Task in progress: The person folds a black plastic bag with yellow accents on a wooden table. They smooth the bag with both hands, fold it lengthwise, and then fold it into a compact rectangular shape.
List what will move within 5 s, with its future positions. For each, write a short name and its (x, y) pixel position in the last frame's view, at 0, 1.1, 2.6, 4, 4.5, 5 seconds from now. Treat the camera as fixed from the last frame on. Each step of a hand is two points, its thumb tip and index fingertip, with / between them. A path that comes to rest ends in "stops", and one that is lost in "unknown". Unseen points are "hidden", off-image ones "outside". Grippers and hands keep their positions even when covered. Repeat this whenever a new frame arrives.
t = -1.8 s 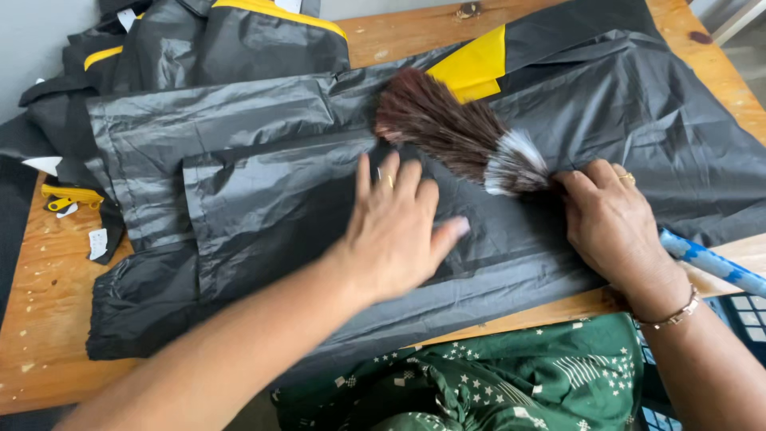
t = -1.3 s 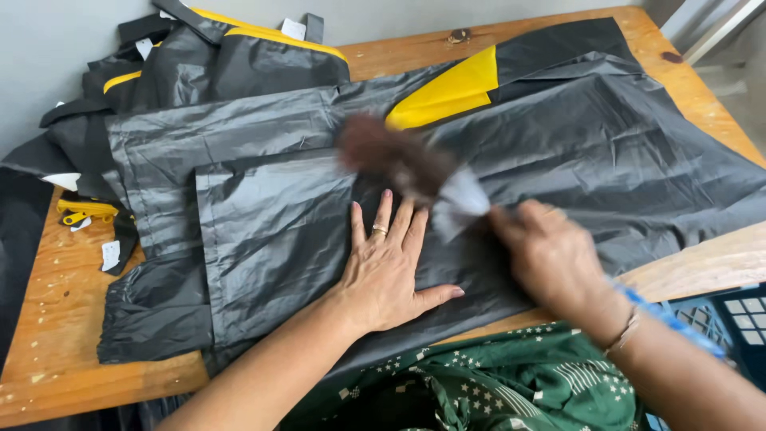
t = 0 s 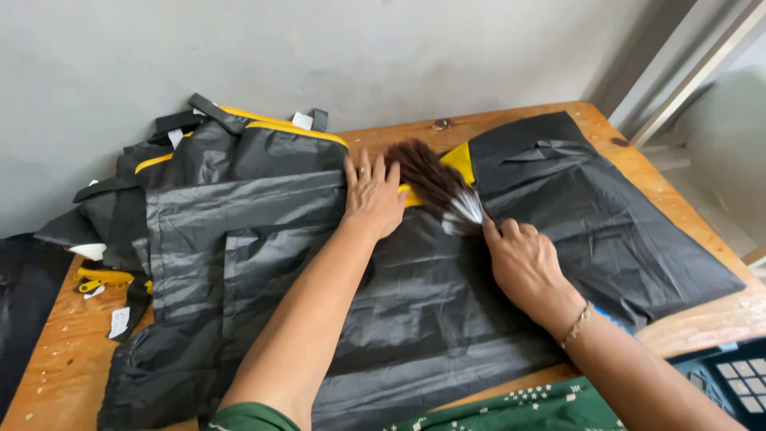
feather duster with blue handle: (481, 221) (473, 215) (482, 313) (583, 232) (533, 227) (482, 258)
left hand: (407, 190)/(394, 164) (395, 203)/(393, 197) (404, 381)/(383, 364) (375, 281)/(359, 240) (374, 283)/(357, 244) (374, 284)/(357, 247)
right hand: (502, 246)/(488, 223) (477, 223)/(475, 224) (461, 315)/(410, 310) (589, 246)/(570, 214) (535, 235)/(531, 231) (497, 267)/(476, 253)

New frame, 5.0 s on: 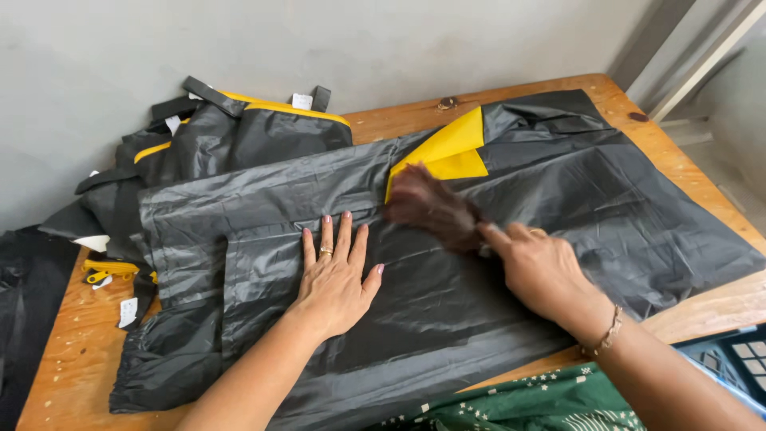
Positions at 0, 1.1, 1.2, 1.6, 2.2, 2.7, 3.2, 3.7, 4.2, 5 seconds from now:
feather duster with blue handle: (491, 239) (562, 177) (564, 174) (590, 170) (549, 167) (544, 160) (589, 159) (561, 171) (520, 192) (577, 163)
left hand: (381, 267)/(363, 229) (399, 170)/(397, 169) (416, 147)/(410, 143) (475, 177)/(469, 175) (481, 193)/(456, 165) (476, 190)/(451, 158) (475, 189)/(452, 159) (473, 190)/(453, 160) (473, 190)/(454, 157) (449, 175)/(431, 156)
right hand: (506, 248)/(485, 234) (573, 190)/(565, 180) (576, 187)/(566, 178) (590, 180)/(587, 167) (548, 187)/(549, 164) (551, 173)/(540, 162) (592, 162)/(584, 160) (572, 179)/(561, 175) (519, 206)/(510, 204) (580, 165)/(570, 162)

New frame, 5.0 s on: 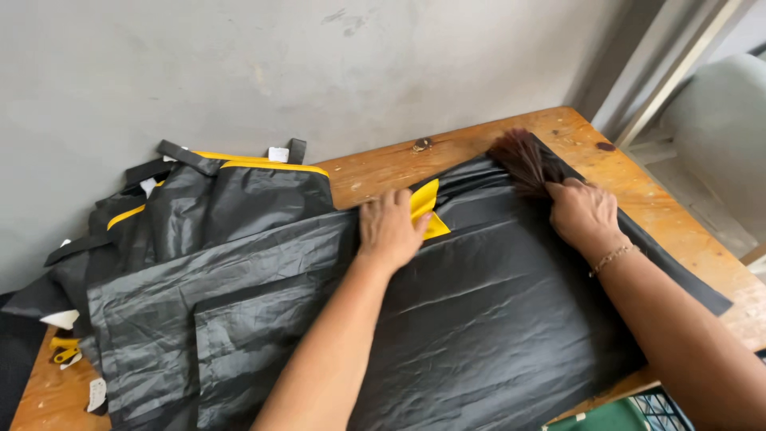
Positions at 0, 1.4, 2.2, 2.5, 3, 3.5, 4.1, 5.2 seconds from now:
feather duster with blue handle: (553, 194) (523, 231) (482, 259) (539, 213) (524, 204) (503, 222) (515, 235) (454, 269)
large black plastic bag with yellow patch: (401, 293) (405, 299) (406, 310) stops
left hand: (428, 217)/(409, 199) (420, 210)/(400, 182) (449, 240)/(429, 203) (441, 235)/(422, 209) (442, 238)/(421, 210) (442, 240)/(423, 212) (504, 341)/(471, 332) (434, 375)/(441, 335)
right hand: (556, 196)/(546, 192) (540, 236)/(520, 228) (489, 272)/(474, 266) (541, 222)/(528, 215) (532, 207)/(529, 213) (502, 221)/(507, 228) (521, 251)/(510, 228) (386, 278)/(373, 275)

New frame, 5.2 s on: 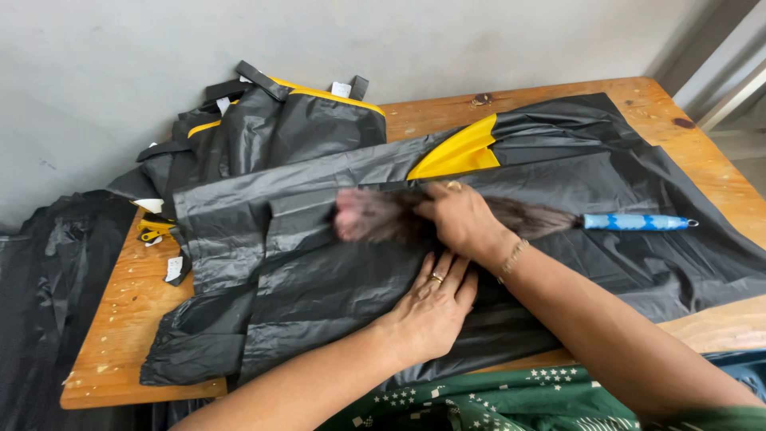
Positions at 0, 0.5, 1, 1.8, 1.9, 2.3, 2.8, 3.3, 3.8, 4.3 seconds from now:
feather duster with blue handle: (497, 217) (447, 198) (498, 209) (601, 293) (590, 297) (570, 306) (534, 293) (548, 196) (606, 173) (603, 188)
left hand: (462, 305)/(475, 272) (466, 304)/(483, 269) (434, 258)/(427, 262) (399, 228)/(376, 223) (393, 222)/(377, 215) (388, 221)/(376, 209) (388, 228)/(378, 204) (390, 234)/(376, 207) (387, 239)/(377, 213) (483, 238)/(459, 198)
right hand: (429, 215)/(416, 212) (394, 206)/(384, 205) (432, 211)/(434, 221) (566, 318)/(529, 298) (558, 320)/(523, 303) (526, 327)/(502, 316) (498, 282)/(491, 280) (548, 202)/(544, 204) (602, 167)/(603, 170) (601, 185)/(598, 187)

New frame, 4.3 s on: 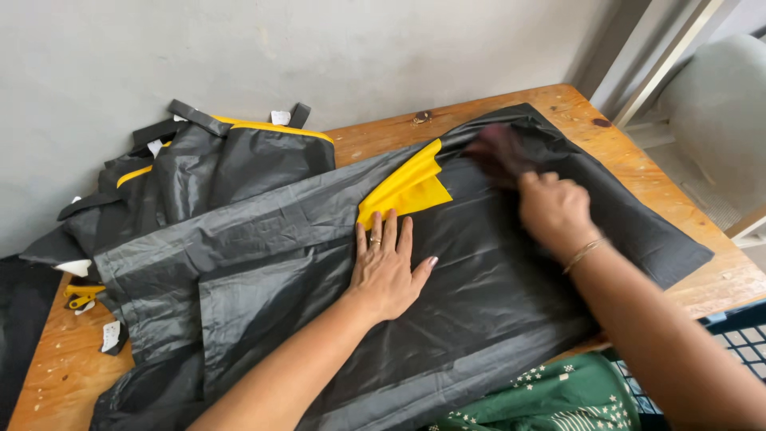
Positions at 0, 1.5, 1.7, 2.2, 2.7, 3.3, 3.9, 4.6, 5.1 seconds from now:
feather duster with blue handle: (539, 192) (500, 177) (482, 184) (477, 196) (524, 202) (535, 180) (477, 185) stops
large black plastic bag with yellow patch: (401, 269) (401, 269) (394, 273) (393, 271) (396, 270) (407, 299) (416, 311) (409, 308) (408, 304)
left hand: (434, 257)/(407, 219) (441, 275)/(415, 231) (422, 230)/(403, 218) (389, 196)/(370, 182) (381, 191)/(377, 188) (429, 247)/(430, 254) (446, 264)/(447, 272) (476, 262)/(481, 251) (470, 313)/(453, 272)
right hand: (537, 190)/(534, 191) (497, 178)/(494, 169) (477, 185)/(470, 177) (479, 203)/(474, 197) (526, 216)/(522, 210) (493, 167)/(465, 162) (435, 201)/(438, 194) (459, 235)/(466, 229) (486, 237)/(463, 242)

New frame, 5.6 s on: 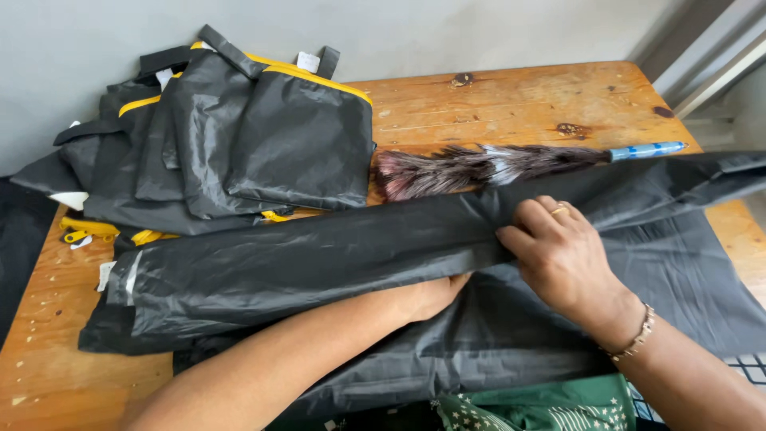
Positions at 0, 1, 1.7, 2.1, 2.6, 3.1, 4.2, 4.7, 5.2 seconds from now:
large black plastic bag with yellow patch: (437, 281) (445, 274) (453, 275) stops
left hand: (481, 302)/(466, 273) (457, 225)/(443, 184) (441, 246)/(448, 231) (455, 284)/(446, 245) (490, 253)/(488, 201) (490, 262)/(486, 207) (449, 263)/(422, 212) (431, 301)/(446, 234) (361, 230)/(371, 193)
right hand: (518, 234)/(513, 246) (503, 264)/(503, 234) (529, 247)/(530, 232) (531, 236)/(530, 213) (508, 246)/(516, 212) (521, 214)/(586, 178) (503, 245)/(543, 187) (504, 243)/(549, 191) (500, 250)/(546, 194)

